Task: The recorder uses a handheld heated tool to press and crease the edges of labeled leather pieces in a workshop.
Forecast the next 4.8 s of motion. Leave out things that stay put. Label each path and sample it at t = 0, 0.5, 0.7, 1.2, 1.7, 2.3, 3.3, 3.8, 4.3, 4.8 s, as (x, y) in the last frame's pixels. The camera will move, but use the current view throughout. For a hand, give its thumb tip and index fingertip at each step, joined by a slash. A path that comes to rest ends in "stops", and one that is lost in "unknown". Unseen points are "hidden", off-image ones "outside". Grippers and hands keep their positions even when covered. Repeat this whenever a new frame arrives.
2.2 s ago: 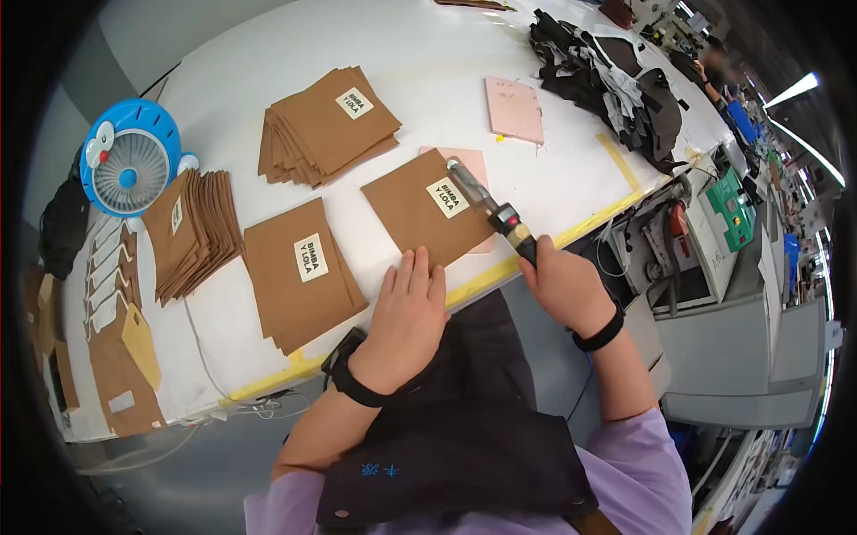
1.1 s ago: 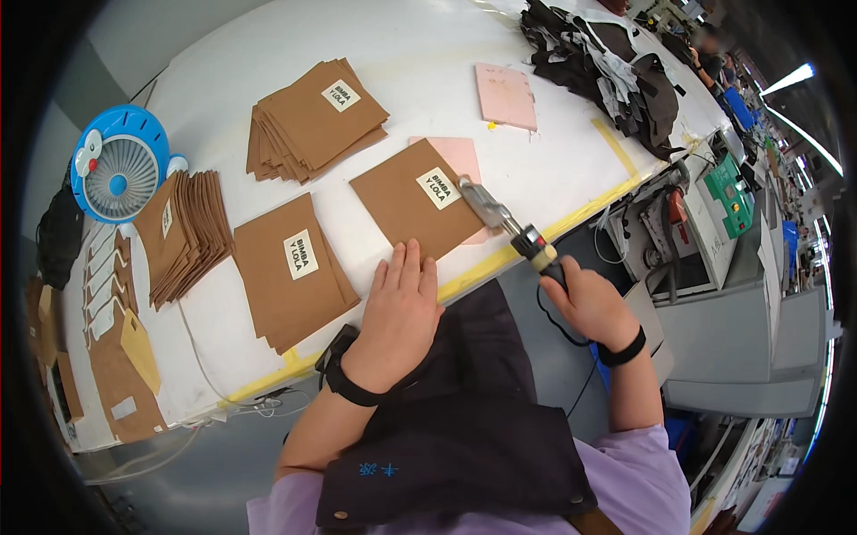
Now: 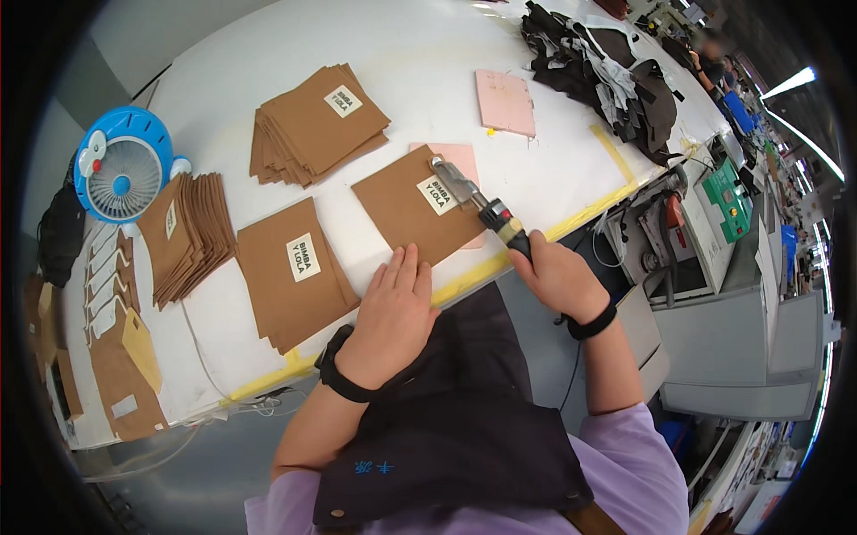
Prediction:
handheld heated creasing tool: (489, 210) (495, 240) (481, 217) (470, 205) (506, 277) (480, 228) (456, 178) (507, 281) (497, 259) (477, 209)
left hand: (431, 308)/(422, 263) (414, 316)/(407, 267) (418, 317)/(413, 267) (421, 323)/(418, 273) unknown
right hand: (513, 254)/(535, 251) (522, 298)/(527, 249) (510, 279)/(507, 229) (500, 262)/(498, 212) (533, 339)/(533, 287) (511, 289)/(511, 239) (485, 233)/(485, 185) (531, 344)/(533, 295) (522, 323)/(524, 269) (509, 267)/(509, 218)

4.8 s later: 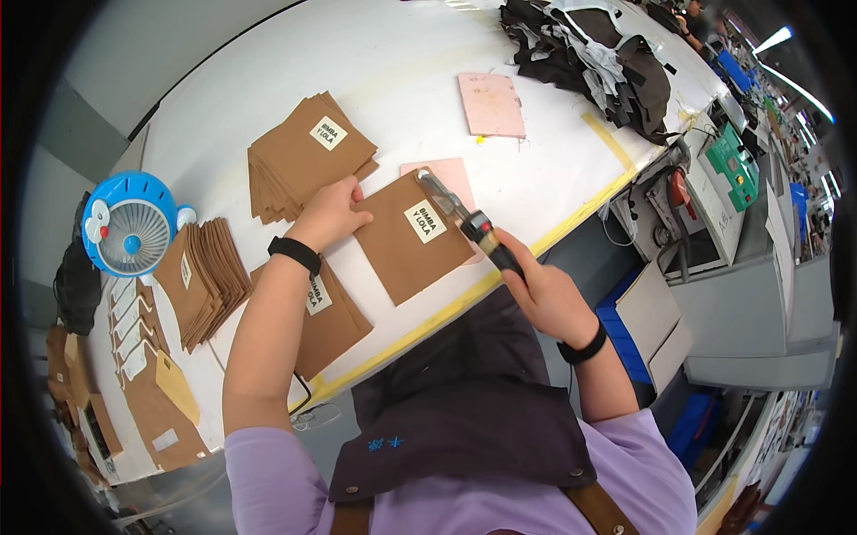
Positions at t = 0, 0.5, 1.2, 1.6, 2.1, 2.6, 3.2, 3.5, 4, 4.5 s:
handheld heated creasing tool: (471, 223) (464, 227) (445, 186) (448, 187) (445, 187) (457, 177) (499, 253) stops
brown labeled leather piece: (410, 234) (408, 236) (339, 304) (309, 312) stops
brown labeled leather piece: (316, 148) (316, 148) (316, 148) (316, 148) (317, 149) (330, 158) (400, 228) stops
brown labeled leather piece: hidden hidden hidden hidden hidden hidden (370, 175) (375, 174) (373, 170) (330, 131)
left hand: (368, 216)/(354, 202) (367, 218)/(355, 202) (313, 276)/(306, 282) (262, 264)/(256, 249) (317, 204)/(310, 190) (349, 192)/(350, 190) (399, 265)/(398, 250) (345, 173)/(344, 144) (349, 166)/(339, 150) (396, 230)/(399, 198)
right hand: (508, 277)/(504, 229) (501, 279)/(495, 230) (477, 234)/(473, 194) (480, 232)/(477, 195) (476, 234)/(473, 197) (481, 229)/(481, 192) (528, 311)/(532, 267) stops

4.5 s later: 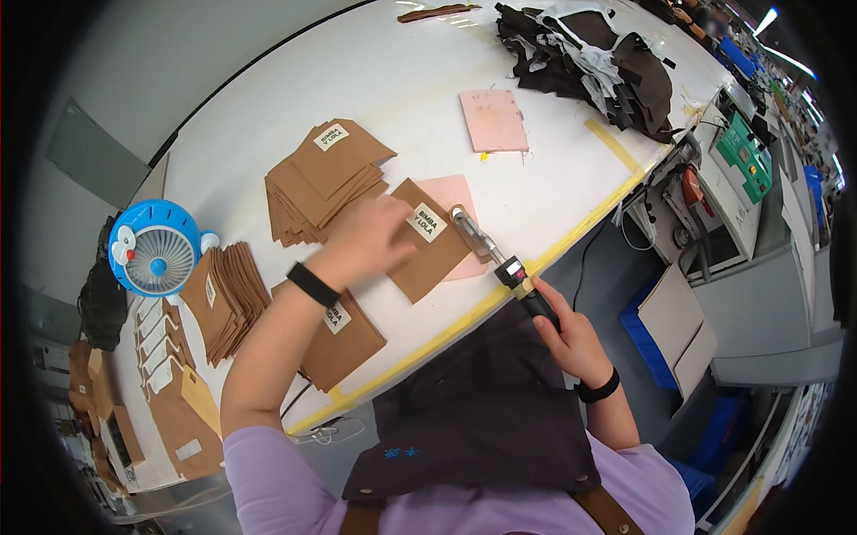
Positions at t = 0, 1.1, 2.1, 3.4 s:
handheld heated creasing tool: (506, 267) (478, 248) (454, 230) (480, 254)
left hand: (406, 248)/(407, 218) (422, 297)/(430, 296) (434, 285)/(444, 276) (440, 287)/(450, 267)
right hand: (537, 322)/(538, 280) (520, 297)/(508, 253) (490, 278)/(483, 237) (518, 302)/(525, 267)

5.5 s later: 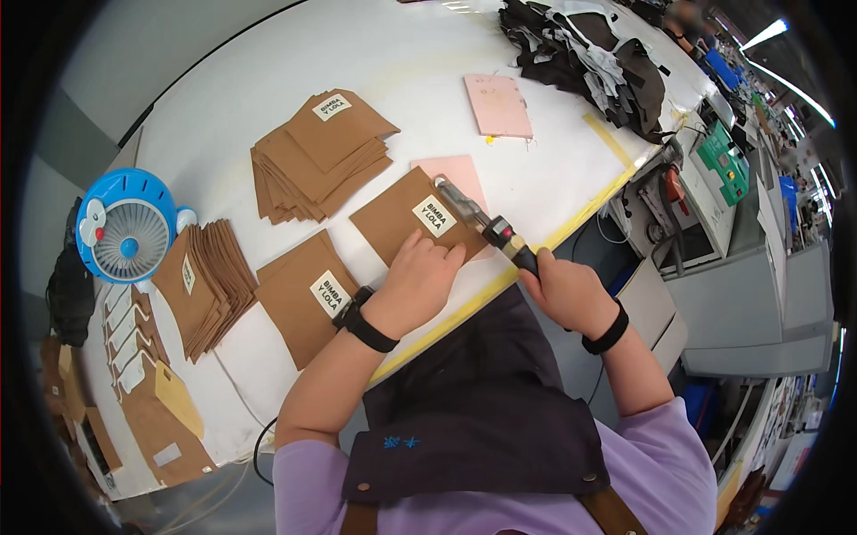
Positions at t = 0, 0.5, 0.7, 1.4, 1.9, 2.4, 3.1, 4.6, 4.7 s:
handheld heated creasing tool: (493, 229) (502, 243) (485, 226) (460, 193) (513, 259) (473, 209) (518, 271) (472, 235) (481, 244)
right hand: (524, 277)/(546, 273) (534, 287)/(552, 285) (515, 269)/(538, 265) (490, 234)/(517, 236) (541, 306)/(565, 302) (502, 249)/(526, 250) (543, 313)/(568, 309) (492, 276)/(509, 275) (503, 290)/(519, 289)

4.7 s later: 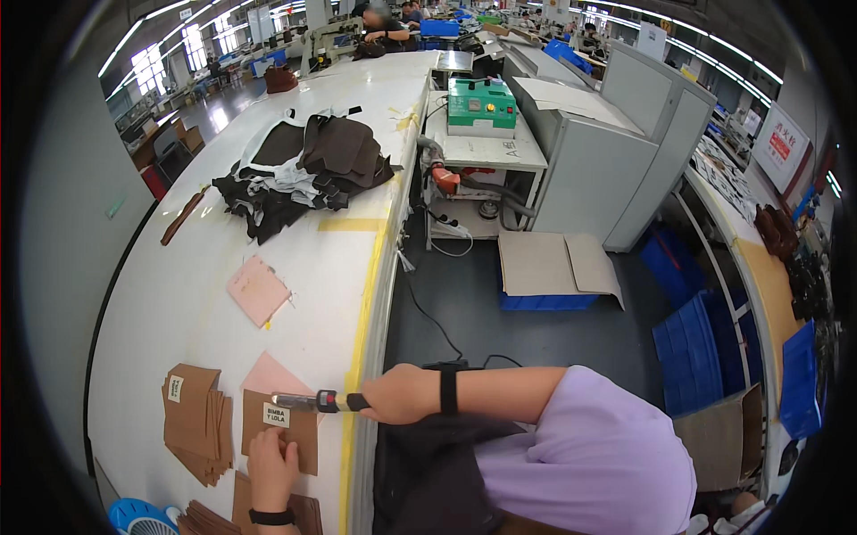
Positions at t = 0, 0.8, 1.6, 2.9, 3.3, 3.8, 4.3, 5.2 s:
handheld heated creasing tool: (323, 401) (277, 369) (283, 360) (287, 353) (289, 354) (288, 355) (286, 356) (318, 364)
brown labeled leather piece: (280, 431) (289, 432) (279, 516) outside outside outside stops
brown labeled leather piece: (189, 397) (189, 397) (189, 397) (189, 397) (189, 397) (189, 397) (191, 396) (276, 430)
small stack of brown leather pieces: (260, 512) (260, 512) (260, 512) outside outside outside stops
left hand: (293, 452)/(280, 433) (268, 436)/(261, 442) (254, 513)/(243, 505) outside outside/(193, 534) (175, 514)/(166, 505) (208, 414)/(205, 411) (317, 449)/(316, 438)
right hand: (365, 416)/(382, 400) (311, 382)/(332, 385) (316, 370)/(336, 376) (323, 361)/(338, 368) (323, 362)/(339, 370) (324, 364)/(339, 370) (324, 365)/(338, 371) (358, 379)/(370, 380)

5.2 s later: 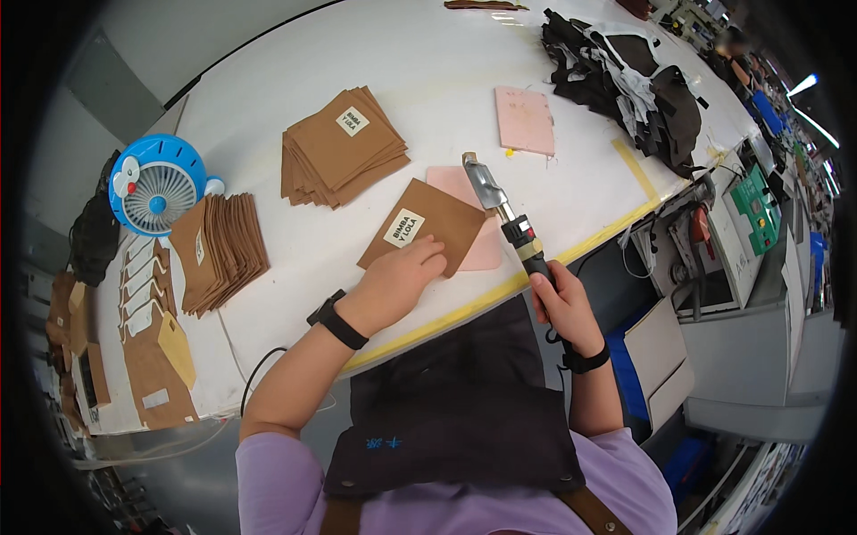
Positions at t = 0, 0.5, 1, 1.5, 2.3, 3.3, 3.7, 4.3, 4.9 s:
handheld heated creasing tool: (514, 226) (517, 202) (503, 183) (519, 249) (545, 189) (530, 191) (526, 197) (499, 246) (474, 207)
brown labeled leather piece: (423, 230) (433, 227) (442, 242) (438, 231) (434, 227) (416, 225) (431, 217) (426, 227) (426, 227)
left hand: (430, 279)/(441, 272) (466, 255)/(453, 256) (424, 266)/(423, 236) (455, 318)/(458, 273) (407, 234)/(382, 213) (439, 201)/(459, 203) (432, 291)/(446, 264) (466, 315)/(462, 270) (451, 323)/(458, 274)
right hand: (532, 274)/(531, 284) (525, 251)/(518, 264) (512, 228)/(505, 239) (540, 302)/(549, 289) (551, 231)/(549, 229) (535, 238)/(538, 232) (536, 246)/(537, 239) (520, 292)/(538, 281) (491, 251)/(515, 253)

